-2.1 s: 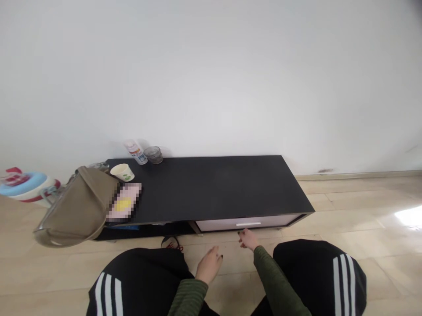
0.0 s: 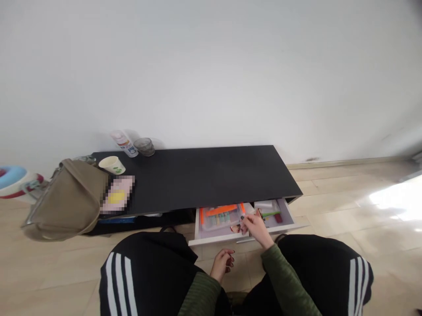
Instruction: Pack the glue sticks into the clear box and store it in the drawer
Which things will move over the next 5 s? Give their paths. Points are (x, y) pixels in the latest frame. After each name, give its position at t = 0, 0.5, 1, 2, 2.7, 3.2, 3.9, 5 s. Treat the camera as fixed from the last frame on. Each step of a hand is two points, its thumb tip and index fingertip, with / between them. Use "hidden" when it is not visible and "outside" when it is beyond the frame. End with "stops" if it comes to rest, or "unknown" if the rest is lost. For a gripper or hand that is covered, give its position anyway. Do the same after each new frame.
pale pink drawer: (245, 226) (243, 236) (241, 227) (238, 211) stops
clear box with orange latches: (222, 218) (224, 233) (262, 221) (224, 182) (225, 180) (224, 180) (204, 170) (202, 165)
clear lid with orange handle: (222, 212) (223, 228) (259, 215) (223, 177) (225, 175) (231, 170) (259, 163) (258, 164)
left hand: (231, 256)/(232, 254) (234, 265)/(234, 266) unknown
right hand: (241, 221)/(241, 226) (239, 224)/(244, 225) (285, 210)/(284, 205) (245, 171)/(245, 175) (243, 164)/(243, 158) (252, 158)/(254, 151) (271, 174)/(264, 170) unknown

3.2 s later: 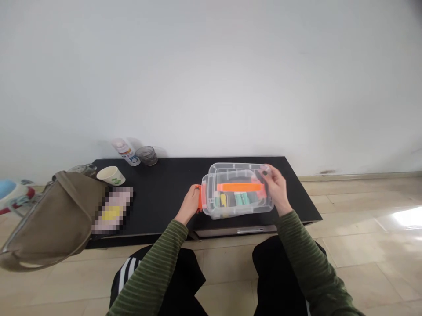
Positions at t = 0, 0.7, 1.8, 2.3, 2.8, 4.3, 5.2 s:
clear box with orange latches: (231, 197) (209, 185) (208, 180) (201, 178) stops
clear lid with orange handle: (240, 187) (271, 177) stops
yellow glue stick: (224, 201) (224, 201) (224, 201) (224, 201) (224, 201) (189, 184) (228, 205)
left hand: (200, 189)/(205, 189) (178, 189)/(181, 186) (208, 200)/(206, 201) (203, 195)/(200, 180) (217, 198)/(218, 199) (213, 210)/(213, 203) (225, 202)/(226, 204)
right hand: (265, 175)/(267, 166) (286, 192)/(277, 187) unknown

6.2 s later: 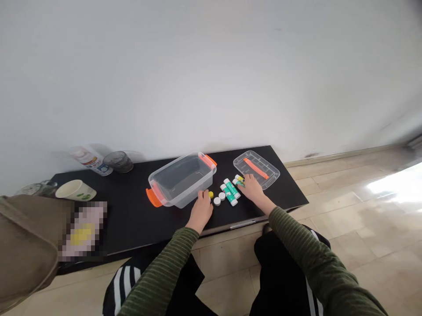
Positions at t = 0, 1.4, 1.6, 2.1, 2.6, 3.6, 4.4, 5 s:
green glue stick: (232, 189) (232, 189) (232, 189) (232, 189) (232, 189) (230, 194) (230, 203) (246, 180)
yellow cap: (210, 194) (214, 186) stops
white cap: (217, 201) (217, 201) (217, 201) (212, 197) (213, 197) (212, 191) (218, 200) (241, 175)
left hand: (209, 204)/(210, 191) (217, 225)/(214, 254) (199, 190)/(205, 218) (214, 195)/(213, 200) (214, 201)/(213, 196) (210, 192)/(212, 188) (219, 201)/(222, 196) (215, 198)/(219, 190)
right hand: (240, 185)/(244, 180) (245, 245)/(243, 245) (246, 182)/(250, 209) (239, 186)/(242, 195) (238, 193)/(242, 192) (240, 200)/(237, 194) (240, 210)/(236, 206) (249, 186)/(253, 186)

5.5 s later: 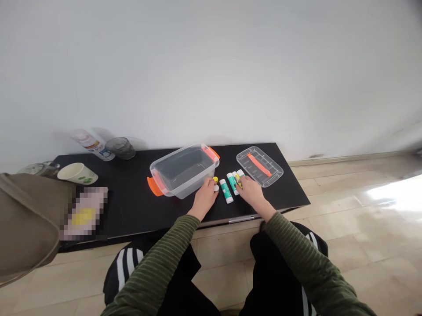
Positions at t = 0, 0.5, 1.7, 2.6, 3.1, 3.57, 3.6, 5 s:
green glue stick: (233, 183) (231, 181) (233, 198) (237, 184) stops
green glue stick: (226, 190) (226, 190) (226, 190) (226, 190) (223, 189) (223, 192) (223, 192) (226, 201)
white cap: (216, 188) (213, 188) (218, 190) (232, 178) stops
white cap: (210, 183) (210, 183) (210, 183) (211, 185) (210, 191) (211, 188) (211, 188) (220, 191)
right hand: (238, 185)/(240, 183) (235, 186)/(239, 186) (237, 203)/(234, 195) (240, 191)/(243, 190) (225, 191)/(230, 189) (226, 197)/(231, 195) (226, 197)/(231, 196) (228, 205)/(228, 206)

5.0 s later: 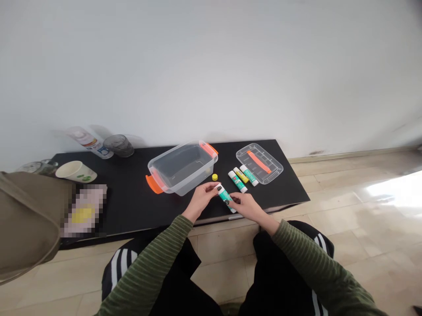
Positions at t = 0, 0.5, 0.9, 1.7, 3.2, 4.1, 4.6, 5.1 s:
clear box with orange latches: (183, 169) (183, 169) (183, 169) (183, 169) (183, 169) (185, 171) (192, 192) (193, 192)
green glue stick: (226, 197) (228, 184) (228, 189) stops
yellow glue stick: (241, 176) (241, 176) (238, 173) (239, 172) (233, 189) (226, 184) (172, 208) (180, 218)
yellow cap: (215, 176) (216, 176) (218, 186) (220, 185) (225, 185) (223, 175) (166, 206) (172, 213)
white cap: (220, 188) (223, 178) stops
left hand: (221, 187)/(222, 184) (215, 184)/(220, 176) (218, 189)/(219, 186) (220, 185)/(221, 180) (227, 183)/(227, 182) (159, 178)/(154, 171) (160, 207)/(160, 199) (162, 206)/(160, 196)
right hand: (228, 202)/(228, 203) (228, 190)/(233, 186) (241, 176)/(241, 176) (242, 178)/(243, 176) (237, 194)/(235, 192) (227, 192)/(227, 190) (176, 209)/(181, 197) (184, 199)/(183, 196)

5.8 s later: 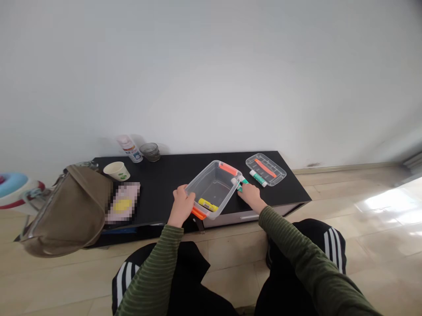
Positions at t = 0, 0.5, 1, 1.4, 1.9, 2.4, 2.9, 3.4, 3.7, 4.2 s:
clear box with orange latches: (213, 189) (213, 188) (216, 188) (215, 188) (218, 187) (218, 187) (218, 188) (218, 187) (224, 184) (226, 181)
green glue stick: (245, 182) (245, 182) (245, 182) (245, 183) (245, 184) (245, 164) (220, 189) (235, 180) stops
green glue stick: (239, 187) (230, 170) (221, 186) (214, 198) stops
white cap: hidden hidden hidden hidden (241, 179) (244, 157) (212, 190) (216, 186) stops
white cap: (235, 181) (225, 160) (217, 176) (209, 192) stops
left hand: (192, 194)/(189, 187) (195, 192)/(192, 185) (195, 191)/(194, 185) (195, 191)/(194, 185) (195, 190)/(194, 185) (196, 190)/(195, 185) (197, 190)/(196, 185) (199, 188)/(199, 181) (202, 181)/(204, 175) (207, 172)/(208, 170)
right hand: (239, 192)/(242, 188) (233, 176)/(234, 174) unknown

